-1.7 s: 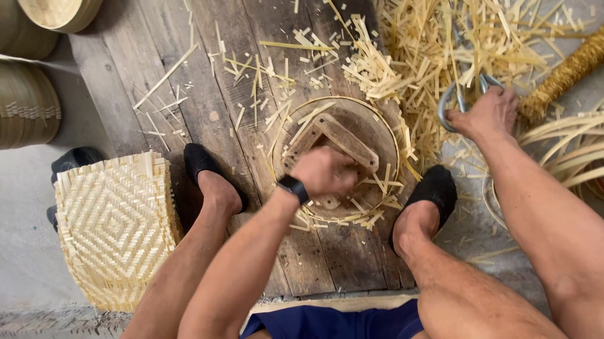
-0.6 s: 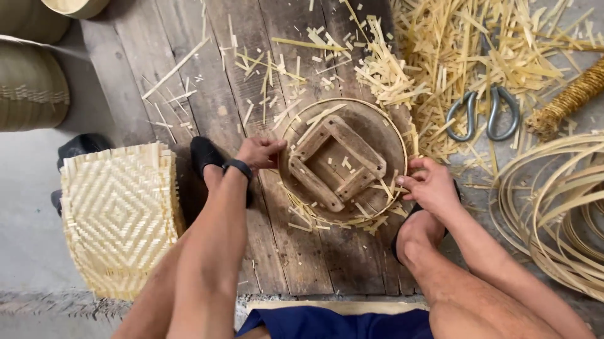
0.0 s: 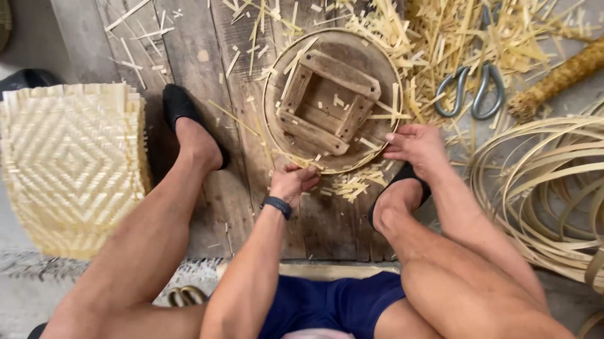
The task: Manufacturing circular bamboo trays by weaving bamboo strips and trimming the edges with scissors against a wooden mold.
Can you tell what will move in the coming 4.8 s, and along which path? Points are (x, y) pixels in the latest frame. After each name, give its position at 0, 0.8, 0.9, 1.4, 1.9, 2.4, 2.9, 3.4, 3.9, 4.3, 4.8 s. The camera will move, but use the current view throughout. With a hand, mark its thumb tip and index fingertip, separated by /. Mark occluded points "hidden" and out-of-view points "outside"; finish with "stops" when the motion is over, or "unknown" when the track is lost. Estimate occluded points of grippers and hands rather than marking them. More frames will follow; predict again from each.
round wooden mold: (330, 100) (323, 78) (336, 86) (467, 83) (382, 109) (396, 97) (338, 94) (338, 94) (338, 94) (338, 94) hidden
round woven bamboo tray: (331, 102) (276, 83) (290, 85) (309, 120) outside hidden hidden hidden hidden hidden hidden
woven bamboo mat: (74, 165) (74, 165) (74, 165) (74, 165) (74, 165) (48, 163) outside (340, 114) (336, 101) (374, 107) (335, 101)
left hand: (310, 167)/(301, 165) (292, 143)/(270, 136) (287, 150)/(271, 126) (306, 164)/(309, 160) (184, 126)/(112, 102) (80, 171)/(82, 173) outside (338, 195)/(332, 157) (276, 124)/(265, 131) (339, 176)/(337, 165) (277, 123)/(266, 120)
right hand: (389, 135)/(393, 130) (304, 116)/(312, 91) (331, 114)/(332, 95) (488, 138)/(476, 130) (432, 110)/(404, 107) (462, 88)/(425, 75) (421, 105)/(412, 101) (402, 112)/(406, 106) (349, 130)/(365, 90) (339, 146)/(330, 113) (362, 140)/(362, 100)

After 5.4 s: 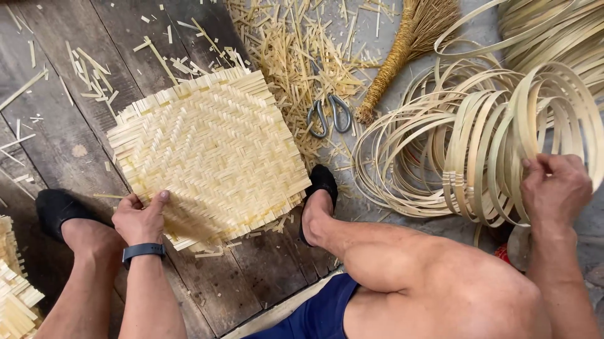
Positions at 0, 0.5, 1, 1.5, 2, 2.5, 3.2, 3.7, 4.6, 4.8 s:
bamboo hoop: (562, 127) (309, 63) (190, 111) (295, 256) (298, 259) (209, 140) (208, 154) (224, 154) (225, 151) (230, 157)
left hand: (165, 193)/(141, 192) (128, 134)/(172, 113) (73, 169)/(110, 170) (163, 198)/(219, 202) (148, 162)/(204, 206) (75, 179)/(104, 183) (117, 178)/(125, 173) (161, 185)/(152, 180) (167, 186)/(160, 181) (169, 188)/(161, 181)
right hand: (533, 171)/(539, 169) (476, 70)/(455, 85) (274, 212)/(257, 193) (212, 195)/(209, 160) (213, 207)/(211, 181) (328, 65)/(318, 54) (277, 110)/(273, 92) (278, 121)/(267, 103) (282, 130)/(287, 121) (284, 132)/(290, 122)

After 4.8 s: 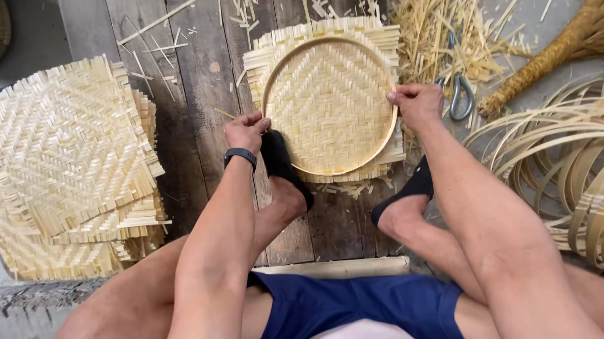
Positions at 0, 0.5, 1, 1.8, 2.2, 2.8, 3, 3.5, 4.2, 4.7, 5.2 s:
metal scissors: (455, 80) (455, 80) (455, 80) (455, 80) (455, 80) (455, 80) (455, 80) (455, 80) (455, 80) (417, 89) (409, 102)
woven bamboo mat: (327, 102) (327, 102) (331, 89) (328, 108) (322, 109) (327, 120) (322, 108) (312, 109) (324, 112) (323, 111) (320, 104)
bamboo hoop: (329, 105) (325, 107) (333, 101) (330, 112) (323, 110) (329, 122) (320, 113) (312, 112) (321, 111) (321, 114) (317, 105)
left hand: (266, 118)/(260, 110) (265, 98)/(254, 90) (312, 31)/(315, 29) (314, 35)/(309, 57) (286, 37)/(279, 37) (262, 79)/(272, 96) (244, 76)/(257, 100) (240, 104)/(251, 111) (242, 98)/(254, 98) (359, 116)/(317, 80) (338, 135)/(337, 89)
right hand: (390, 96)/(398, 88) (355, 116)/(369, 83) (304, 148)/(304, 126) (358, 47)/(361, 69) (300, 38)/(311, 51) (301, 45)/(310, 45) (402, 32)/(414, 22) (367, 109)/(371, 107) (395, 92)/(388, 92) (403, 122)/(424, 114) (403, 120)/(416, 116)

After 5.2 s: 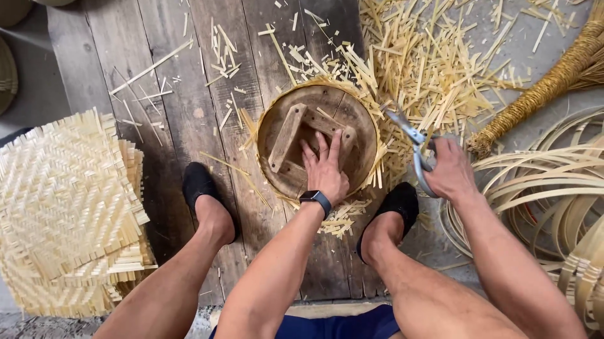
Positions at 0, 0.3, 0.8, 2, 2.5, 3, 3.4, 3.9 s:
metal scissors: (418, 143) (399, 138) (405, 129) (376, 114) (384, 113) (394, 125) (391, 125) (390, 123)
round wooden mold: (318, 143) (319, 147) (319, 148) (314, 149) (318, 150) stops
woven bamboo mat: (318, 146) (319, 150) (319, 151) (314, 151) (318, 152) stops
bamboo hoop: (318, 143) (319, 147) (319, 149) (314, 149) (318, 150) stops
left hand: (340, 176)/(337, 129) (335, 184)/(341, 137) (321, 189)/(343, 149) (324, 101)/(299, 135) (326, 119)/(309, 134) (346, 137)/(317, 139) (353, 154)/(323, 145) (355, 173)/(332, 151)
right hand: (415, 156)/(431, 151) (400, 149)/(421, 141) (410, 135)/(424, 138) (383, 134)/(405, 109) (405, 132)/(410, 128) stops

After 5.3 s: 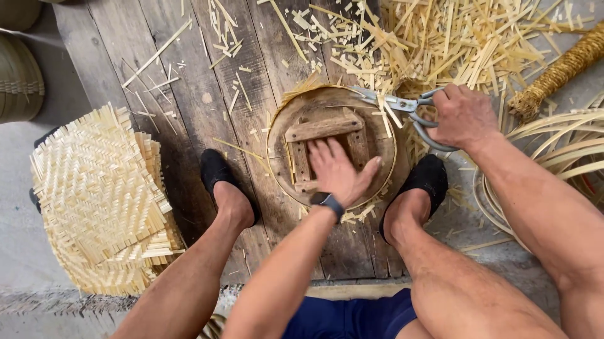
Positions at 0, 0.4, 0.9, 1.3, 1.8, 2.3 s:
metal scissors: (408, 105) (408, 104) (415, 101) (405, 100) (394, 92) (471, 73)
woven bamboo mat: (331, 149) (333, 148) (334, 146) (334, 151) (336, 153) (341, 158)
left hand: (373, 170)/(334, 143) (363, 183)/(347, 142) (342, 194)/(353, 150) (327, 192)/(353, 162) (323, 195)/(354, 167) (341, 89)/(335, 87)
right hand: (421, 118)/(441, 105) (426, 114)/(446, 108) (428, 112)/(442, 103) (420, 108)/(439, 101) (419, 103)/(436, 100) (408, 136)/(419, 130)

